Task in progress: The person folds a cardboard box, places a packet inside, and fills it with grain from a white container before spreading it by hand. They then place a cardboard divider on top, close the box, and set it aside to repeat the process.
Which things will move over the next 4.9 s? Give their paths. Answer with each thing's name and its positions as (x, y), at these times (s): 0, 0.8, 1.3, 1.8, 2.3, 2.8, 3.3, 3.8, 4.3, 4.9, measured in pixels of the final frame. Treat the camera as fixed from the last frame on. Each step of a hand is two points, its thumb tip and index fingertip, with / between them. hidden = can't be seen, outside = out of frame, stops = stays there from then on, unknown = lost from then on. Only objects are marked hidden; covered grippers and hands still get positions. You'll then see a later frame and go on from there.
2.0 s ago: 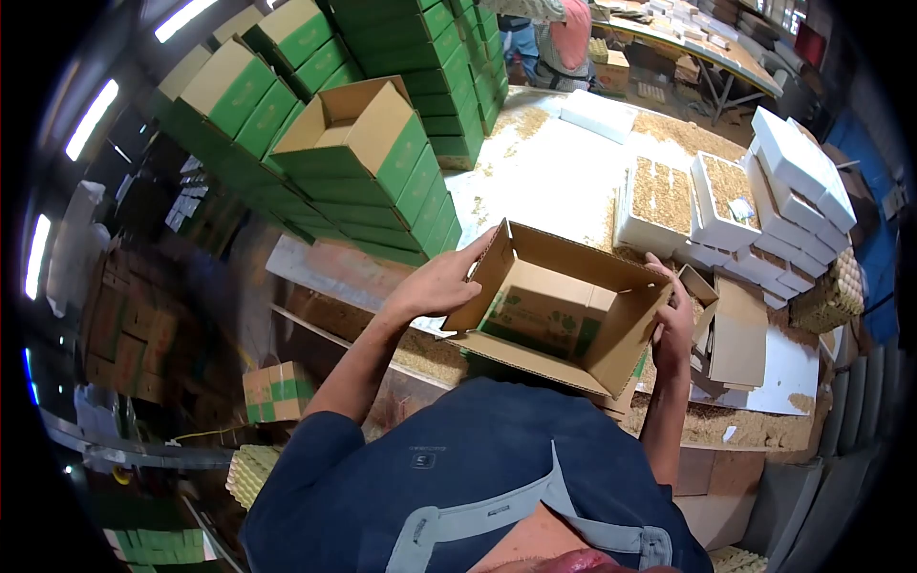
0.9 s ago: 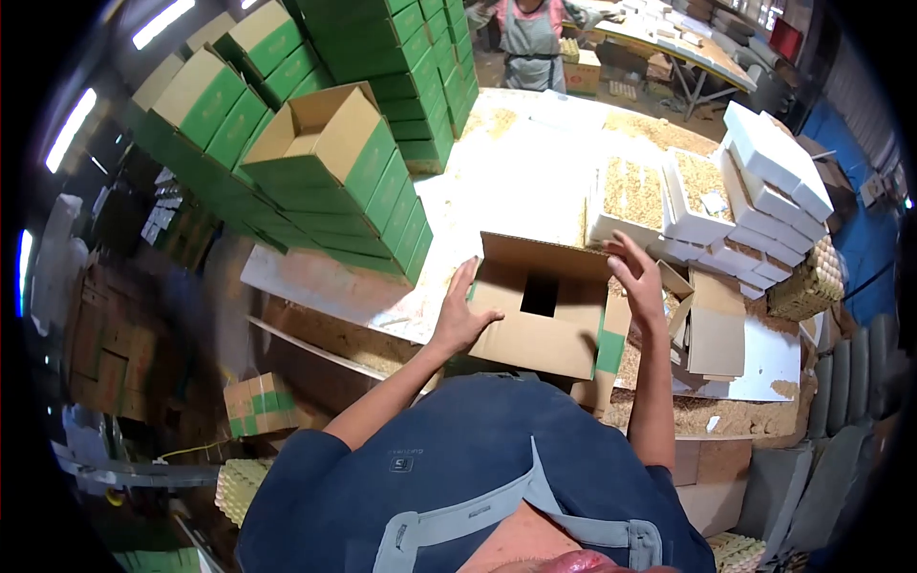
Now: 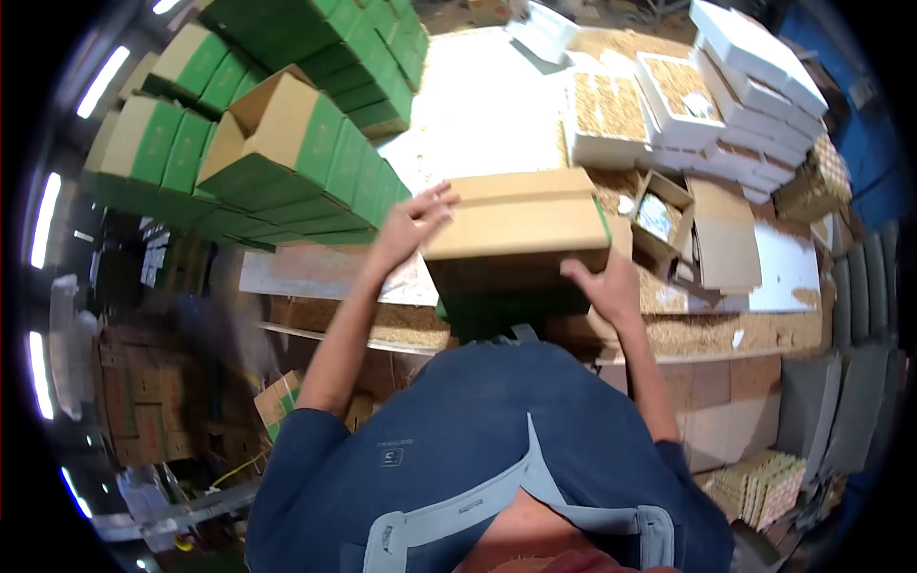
green and brown cardboard box: (516, 244) (526, 253) (528, 257) (529, 253) (529, 254) (523, 259) (503, 309) (515, 309) (522, 247) (528, 243)
white foam tray of grain: (608, 110) (608, 110) (608, 110) (603, 116) (610, 123) (603, 203) (522, 243) (519, 246) (528, 239) (544, 250)
left hand: (450, 213)/(455, 197) (459, 243)/(467, 244) (481, 249)/(472, 226) (475, 249)/(470, 228) (474, 252)/(469, 227) (473, 245)/(474, 227) (469, 238)/(477, 231) (447, 232)/(470, 241) (518, 297)/(530, 246) (522, 303)/(544, 252)
right hand: (563, 264)/(586, 238) (576, 194)/(600, 215) (635, 134)/(639, 151) (629, 146)/(628, 148) (632, 144)/(627, 146) (682, 204)/(666, 196) (595, 214)/(594, 212) (576, 222)/(570, 225) (583, 229)/(589, 211) (709, 266)/(731, 251)

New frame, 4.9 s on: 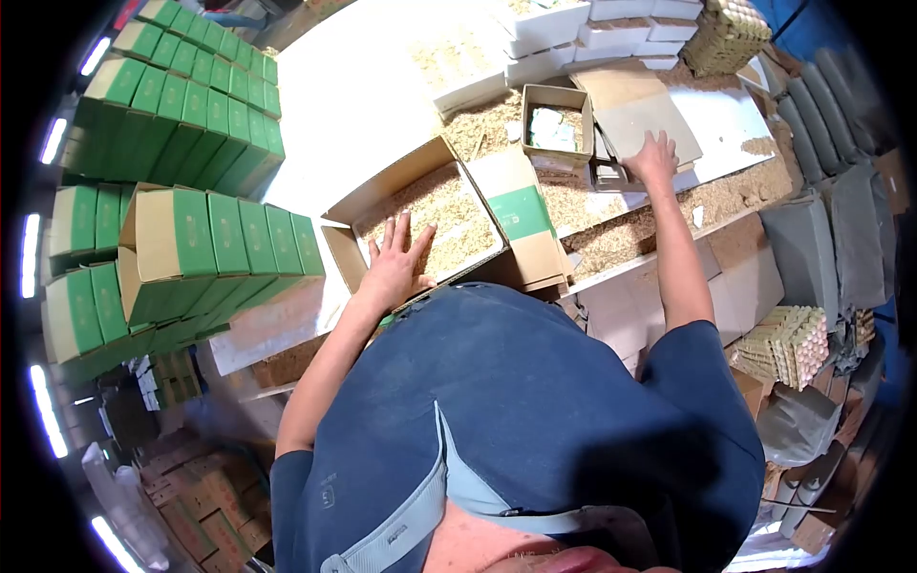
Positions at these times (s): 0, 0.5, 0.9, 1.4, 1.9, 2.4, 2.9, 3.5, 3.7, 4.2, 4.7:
white foam tray of grain: (427, 226) (426, 228) (426, 229) (425, 230) (408, 245) hidden hidden hidden hidden hidden hidden
brown cardboard divider sheet: (642, 122) (641, 121) (651, 123) (642, 117) (502, 138) (390, 220) (409, 238) (419, 230) stops
right hand: (630, 158)/(650, 131) (625, 160)/(637, 143) (634, 138)/(640, 143) (637, 127)/(638, 127) (544, 134)/(547, 115) (473, 180)/(456, 173) (471, 211)/(462, 188) (527, 96)/(524, 94) (546, 19)/(557, 13) (538, 5)/outside outside

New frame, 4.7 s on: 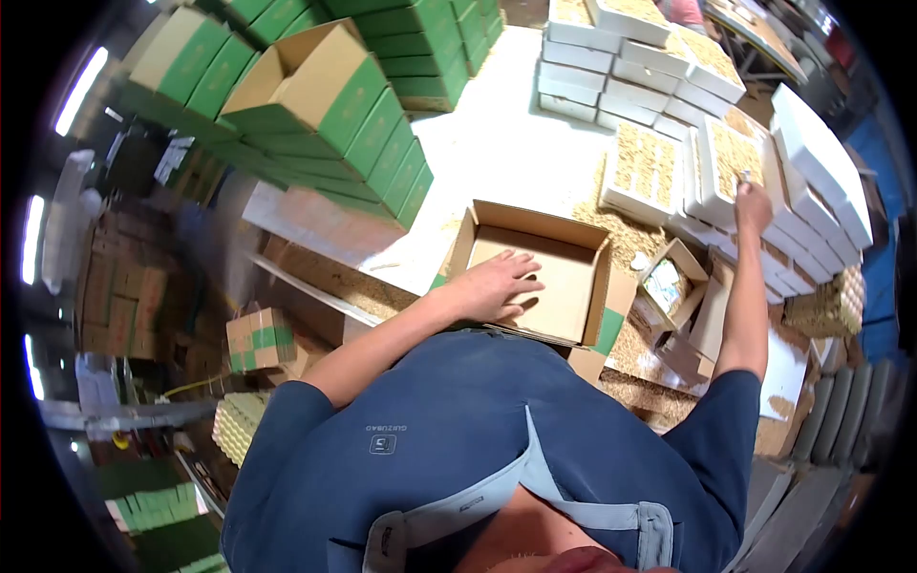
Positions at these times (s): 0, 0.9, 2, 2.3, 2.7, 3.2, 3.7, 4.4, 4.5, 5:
green and brown cardboard box: (533, 272) (515, 280) (385, 19) (270, 77) (292, 54) stops
small white packet: (744, 179) (520, 298) hidden hidden hidden hidden hidden hidden hidden hidden
green and brown cardboard box: (609, 327) (609, 327) (609, 327) (609, 327) (609, 327) (520, 294) (524, 297) (534, 302) (537, 303) (524, 307)
left hand: (520, 313)/(539, 286) (493, 289)/(488, 240) (233, 105)/(250, 98) (227, 118)/(247, 109) (245, 131)/(262, 119) (455, 275)/(454, 257) (440, 268)/(441, 254) (422, 238)/(430, 241) (424, 243)/(432, 247) (443, 272)/(448, 257)
right hand: (744, 186)/(746, 188) (559, 309)/(580, 293) (429, 22)/(431, 24) (288, 60)/(323, 68) (350, 85)/(388, 88) (602, 333)/(619, 325) (628, 298)/(639, 294) (647, 274)/(677, 266) (648, 275)/(676, 264) (647, 294)/(664, 257)

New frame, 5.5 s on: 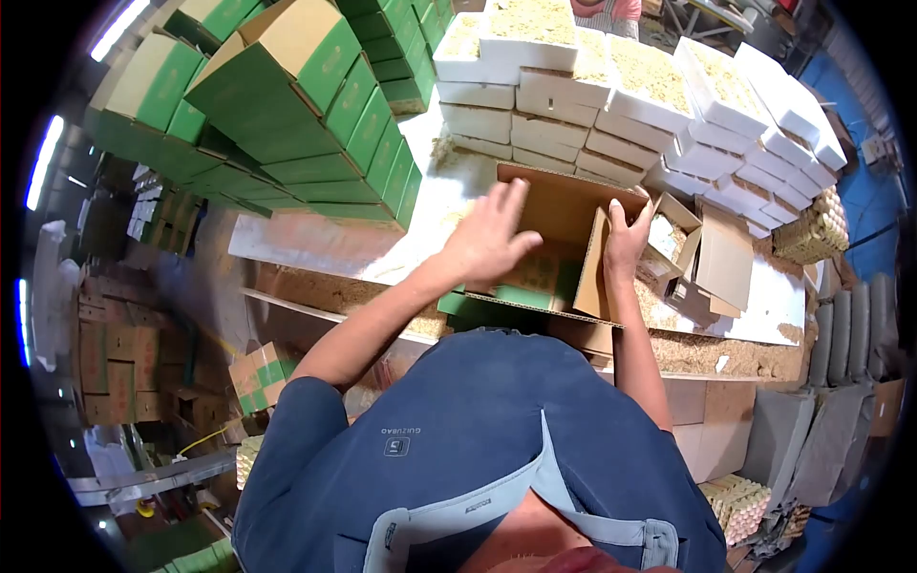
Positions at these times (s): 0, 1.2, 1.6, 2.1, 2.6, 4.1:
green and brown cardboard box: (556, 251) (555, 261) (549, 246) (541, 262) stops
white foam tray of grain: (530, 29) (530, 29) (530, 29) (530, 29) (530, 29) (513, 37)
left hand: (531, 245)/(518, 192) (515, 254)/(508, 211) (485, 176)/(498, 174) (457, 206)/(470, 237) (485, 249)/(480, 230) (488, 256)/(476, 224)
right hand: (617, 202)/(638, 189) (625, 300)/(632, 267) (609, 254)/(622, 246) (614, 266)/(614, 241) (600, 215)/(601, 215) (583, 64)/(578, 74)

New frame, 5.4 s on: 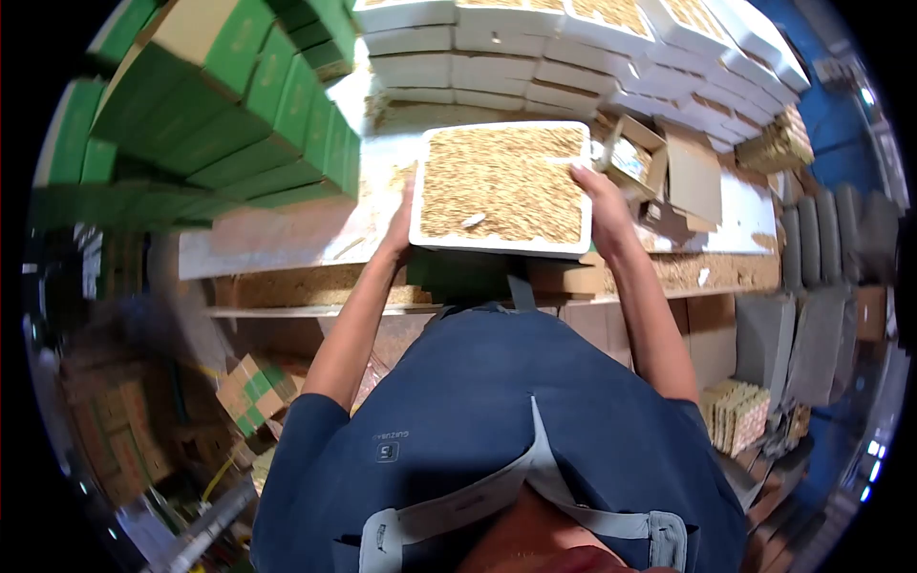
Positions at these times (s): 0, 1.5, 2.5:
green and brown cardboard box: (480, 265) (525, 204) (525, 204)
white foam tray of grain: (502, 188) (540, 204) hidden
brown cardboard divider sheet: (693, 175) (706, 183) (541, 200)
left hand: (409, 180)/(430, 181) (523, 235)/(572, 205) (506, 246)/(536, 200)
right hand: (573, 166)/(556, 166) (681, 197)/(682, 191) (588, 230)/(595, 227)

